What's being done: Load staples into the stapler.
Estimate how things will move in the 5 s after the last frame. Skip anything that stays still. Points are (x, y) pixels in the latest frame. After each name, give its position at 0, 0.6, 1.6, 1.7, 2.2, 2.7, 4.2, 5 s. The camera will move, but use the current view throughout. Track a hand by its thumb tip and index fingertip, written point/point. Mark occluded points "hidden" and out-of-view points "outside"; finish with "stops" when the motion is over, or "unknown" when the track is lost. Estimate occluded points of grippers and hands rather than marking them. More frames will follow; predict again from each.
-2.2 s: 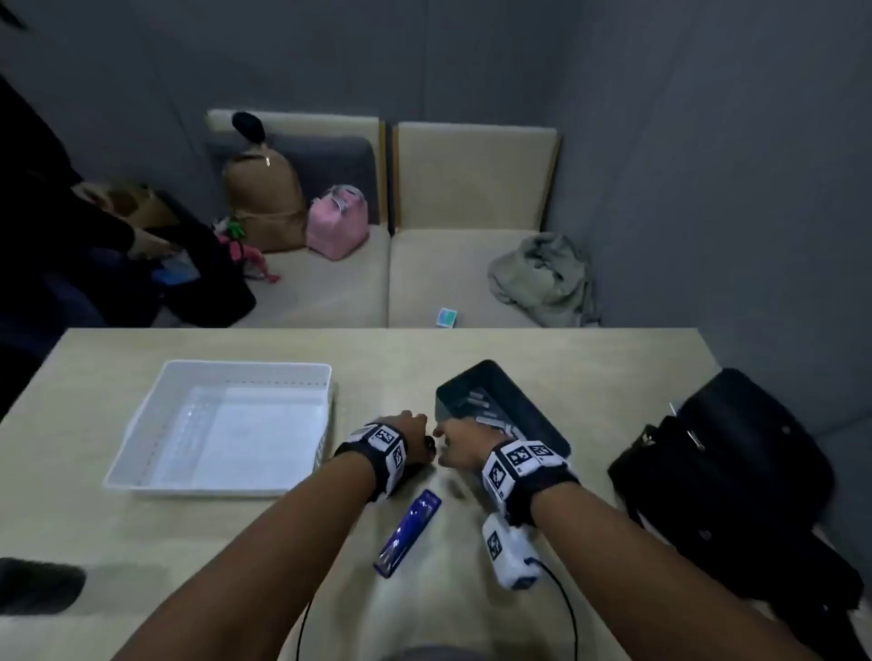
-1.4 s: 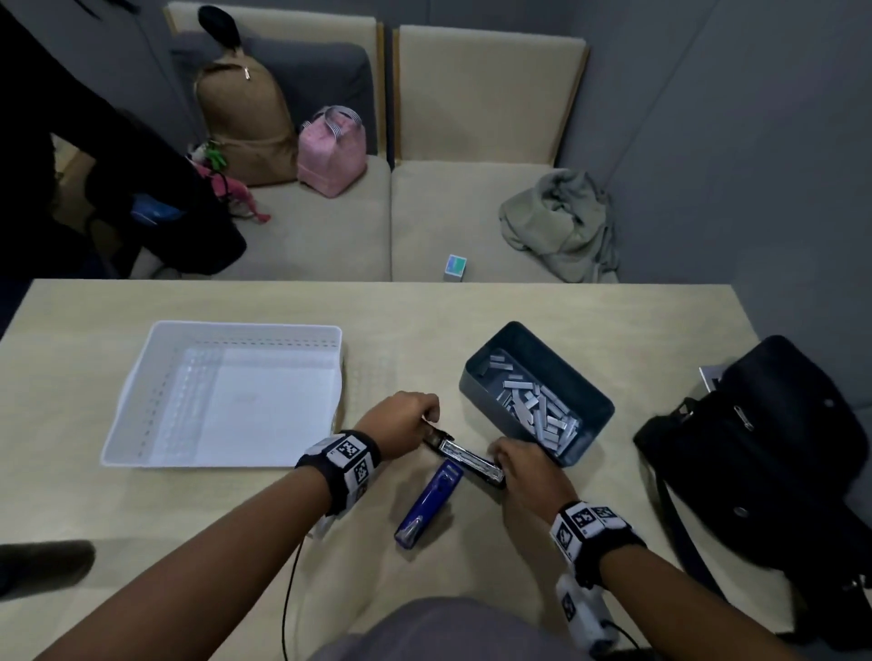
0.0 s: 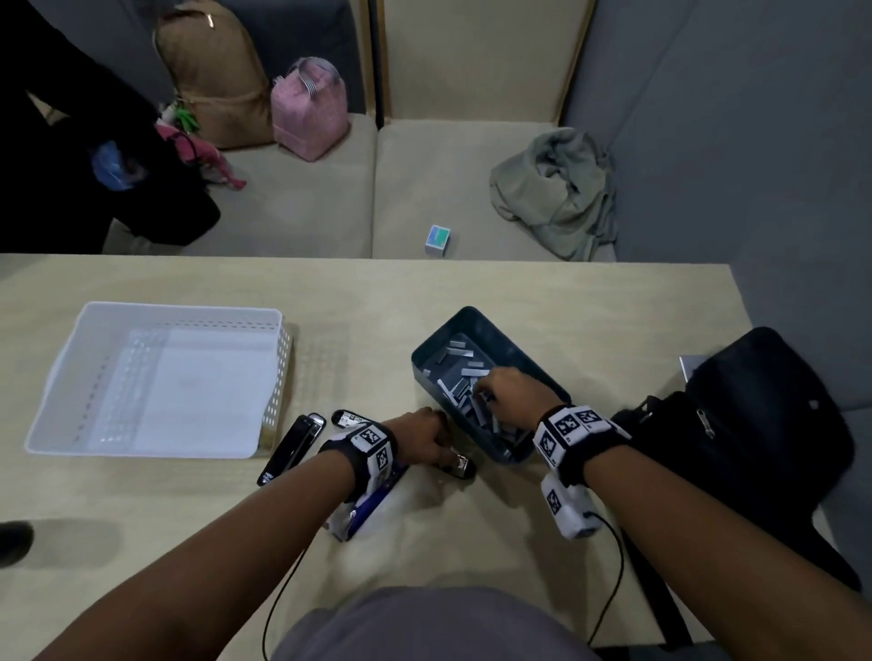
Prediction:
black stapler: (406, 442) (440, 446) (437, 448) (432, 450) (416, 456) (419, 452) (406, 464) (367, 434)
silver staple strip: hidden hidden (482, 380) (462, 393) (451, 429) (442, 460) (416, 452) (435, 450)
left hand: (463, 465)/(437, 462) (443, 446)/(434, 440) (428, 454)/(447, 455) (429, 452)/(444, 450) (428, 445)/(432, 441) (411, 446)/(404, 445) (409, 444)/(380, 456) (436, 444)/(411, 443)
right hand: (496, 399)/(480, 396) (485, 393)/(483, 392) (481, 391)/(488, 378) (462, 403)/(463, 382) (451, 466)/(433, 433) (442, 463)/(436, 433) (436, 486)/(419, 460) (448, 480)/(436, 452)

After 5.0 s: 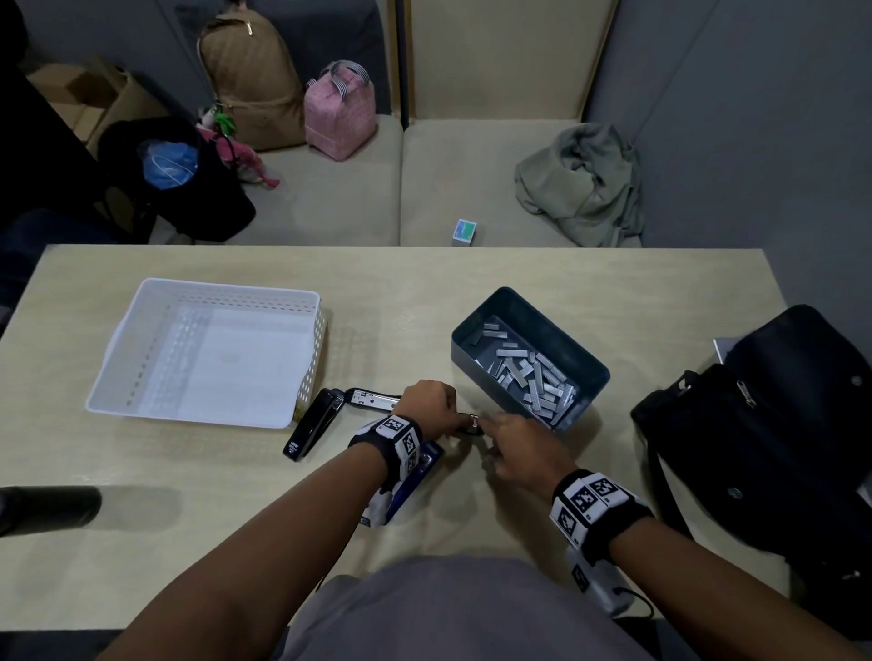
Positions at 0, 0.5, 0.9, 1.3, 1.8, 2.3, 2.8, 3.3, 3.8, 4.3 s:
black stapler: (409, 409) (408, 409) (444, 421) (434, 420) (432, 424) (426, 423) (423, 425) (425, 428) (431, 428) (433, 428)
silver staple strip: (476, 423) (471, 431) (464, 428) (460, 425) (435, 413) (431, 418) (427, 418) (425, 419) (430, 414) (430, 401)
left hand: (475, 418)/(450, 418) (475, 428)/(446, 416) (434, 405)/(401, 382) (421, 411)/(401, 406) stops
right hand: (489, 450)/(476, 425) (497, 441)/(469, 421) (483, 451)/(464, 422) (491, 445)/(456, 419) (441, 409)/(438, 403) (444, 431)/(444, 430) (440, 422)/(445, 428) (436, 428)/(432, 413) (438, 417)/(437, 415) (442, 400)/(437, 393)

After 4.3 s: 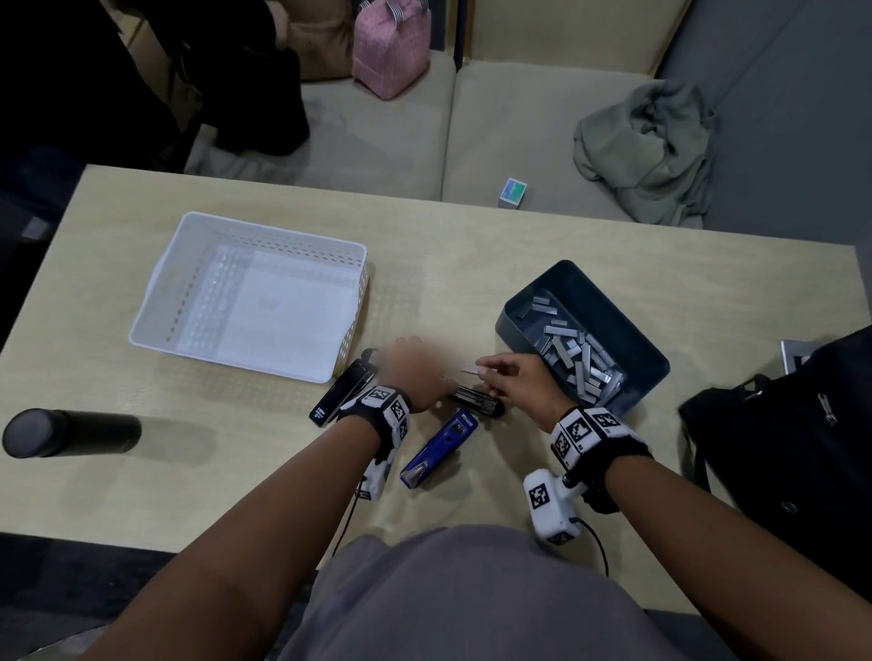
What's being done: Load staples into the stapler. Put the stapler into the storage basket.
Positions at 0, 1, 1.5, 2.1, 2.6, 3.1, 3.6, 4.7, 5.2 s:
black stapler: (470, 399) (458, 398) (455, 398) (454, 398) (455, 398) (457, 397) (463, 396) (490, 379) (304, 249)
silver staple strip: (471, 372) (466, 392) (476, 394) (472, 395) (468, 391) (467, 395) (469, 395) hidden hidden
left hand: (454, 382)/(435, 371) (454, 381)/(435, 371) (455, 382)/(435, 372) (453, 381)/(435, 372) (455, 380)/(434, 371) (455, 381)/(434, 371) (451, 394)/(435, 373) (467, 391)/(467, 366) (316, 251)/(311, 267)
right hand: (484, 373)/(479, 365) (472, 402)/(482, 401) (477, 406)/(485, 403) (474, 406)/(480, 400) (471, 401)/(479, 400) (468, 398)/(480, 394) (482, 405)/(495, 399) (505, 402)/(499, 358) (349, 249)/(357, 235)

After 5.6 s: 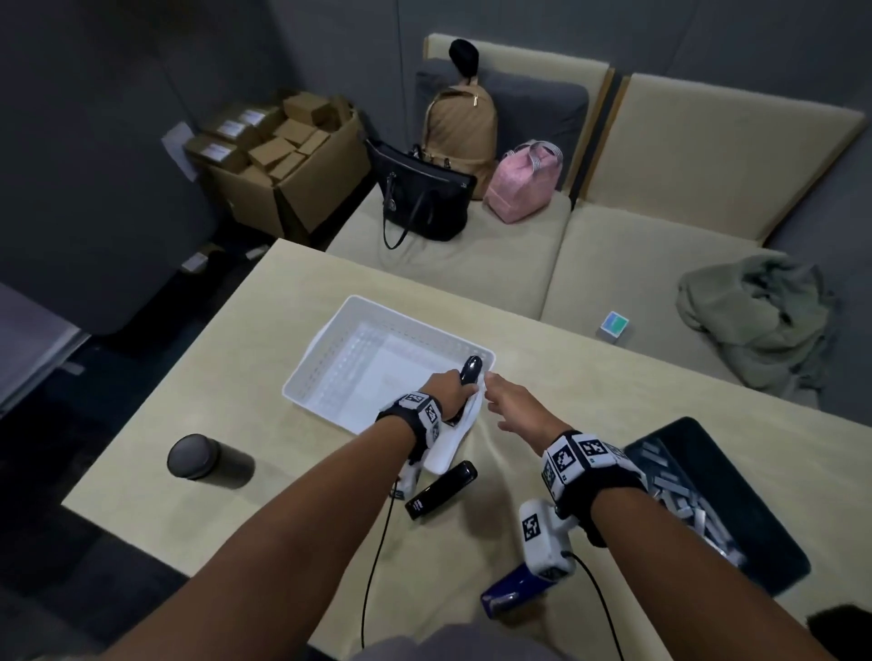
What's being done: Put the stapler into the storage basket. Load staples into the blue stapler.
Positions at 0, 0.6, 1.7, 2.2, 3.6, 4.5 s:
blue stapler: (518, 589) (518, 589) (567, 578) (565, 577) (577, 581) (562, 575)
left hand: (475, 385)/(456, 395) (486, 374)/(469, 368) (586, 583)/(598, 542) (585, 581)/(589, 552) (604, 590)/(587, 574) (574, 578)/(573, 567)
right hand: (489, 370)/(469, 381) (541, 416)/(537, 417) (611, 584)/(604, 565) (606, 595)/(605, 583) (623, 606)/(628, 602) (633, 553)/(621, 541)

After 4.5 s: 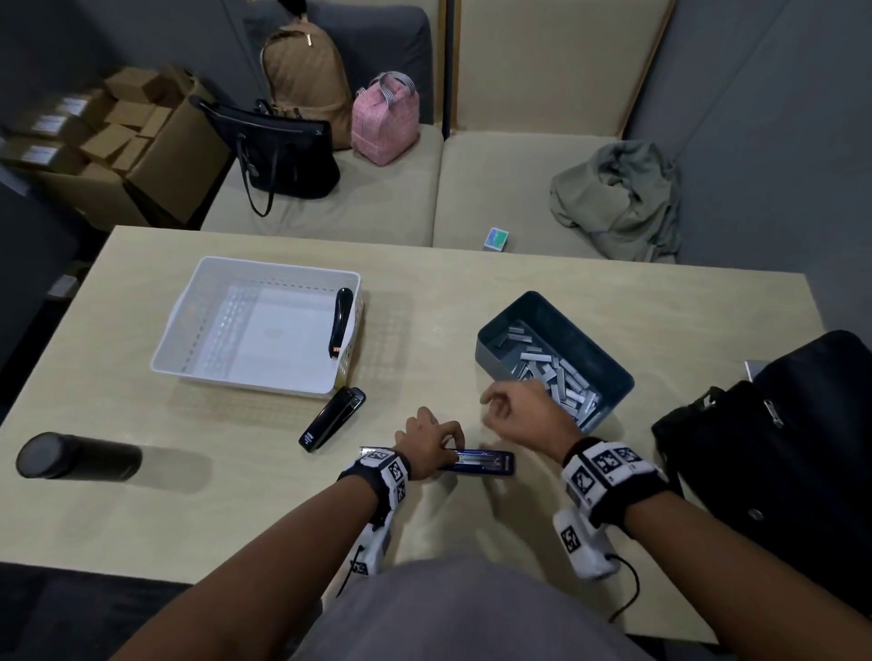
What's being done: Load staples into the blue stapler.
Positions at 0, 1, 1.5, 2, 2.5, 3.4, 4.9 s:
right hand: (490, 413)/(482, 407) (546, 357)/(542, 356) (532, 383)/(543, 383) (543, 385)/(548, 388) (528, 345)/(518, 334) (533, 353)/(525, 348) (501, 382)/(505, 371)

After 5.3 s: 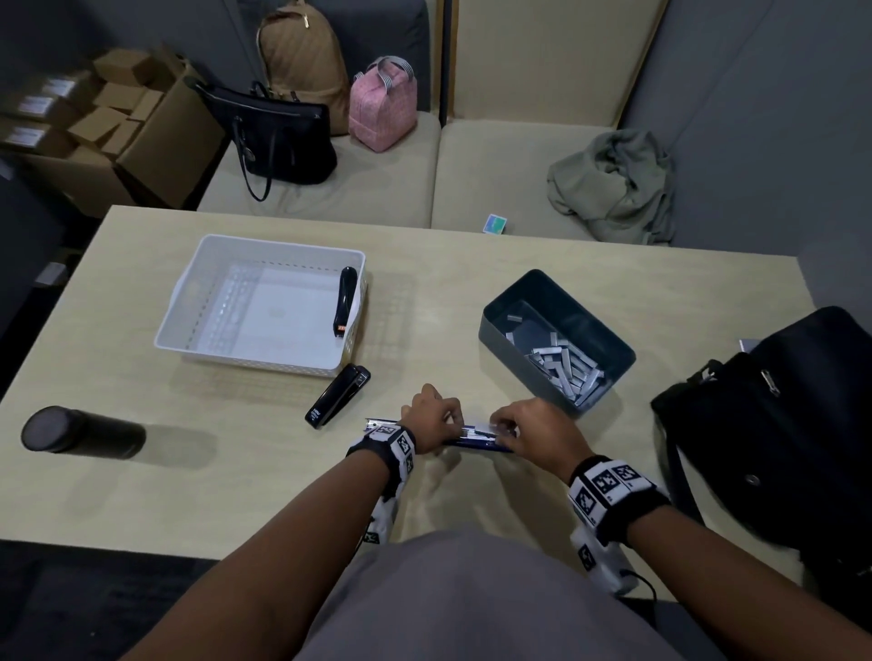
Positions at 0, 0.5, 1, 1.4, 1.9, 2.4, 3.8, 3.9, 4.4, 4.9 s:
blue stapler: (463, 439) (466, 439) (466, 439) (467, 439) (464, 438) (463, 438) (463, 432) (470, 435) (485, 435) (371, 324)
left hand: (461, 430)/(459, 425) (461, 429)/(459, 424) (460, 429)/(458, 425) (461, 430)/(458, 426) (457, 431)/(457, 426) (451, 431)/(456, 427) (431, 417)/(423, 402) (458, 426)/(449, 410) (455, 431)/(461, 414) (338, 331)/(354, 311)
right hand: (498, 431)/(493, 426) (498, 434)/(490, 432) (498, 435)/(493, 437) (495, 437)/(493, 439) (494, 442)/(489, 441) (489, 436)/(485, 437) (493, 440)/(482, 412) (492, 442)/(481, 411) (489, 459)/(485, 420) (397, 352)/(395, 314)

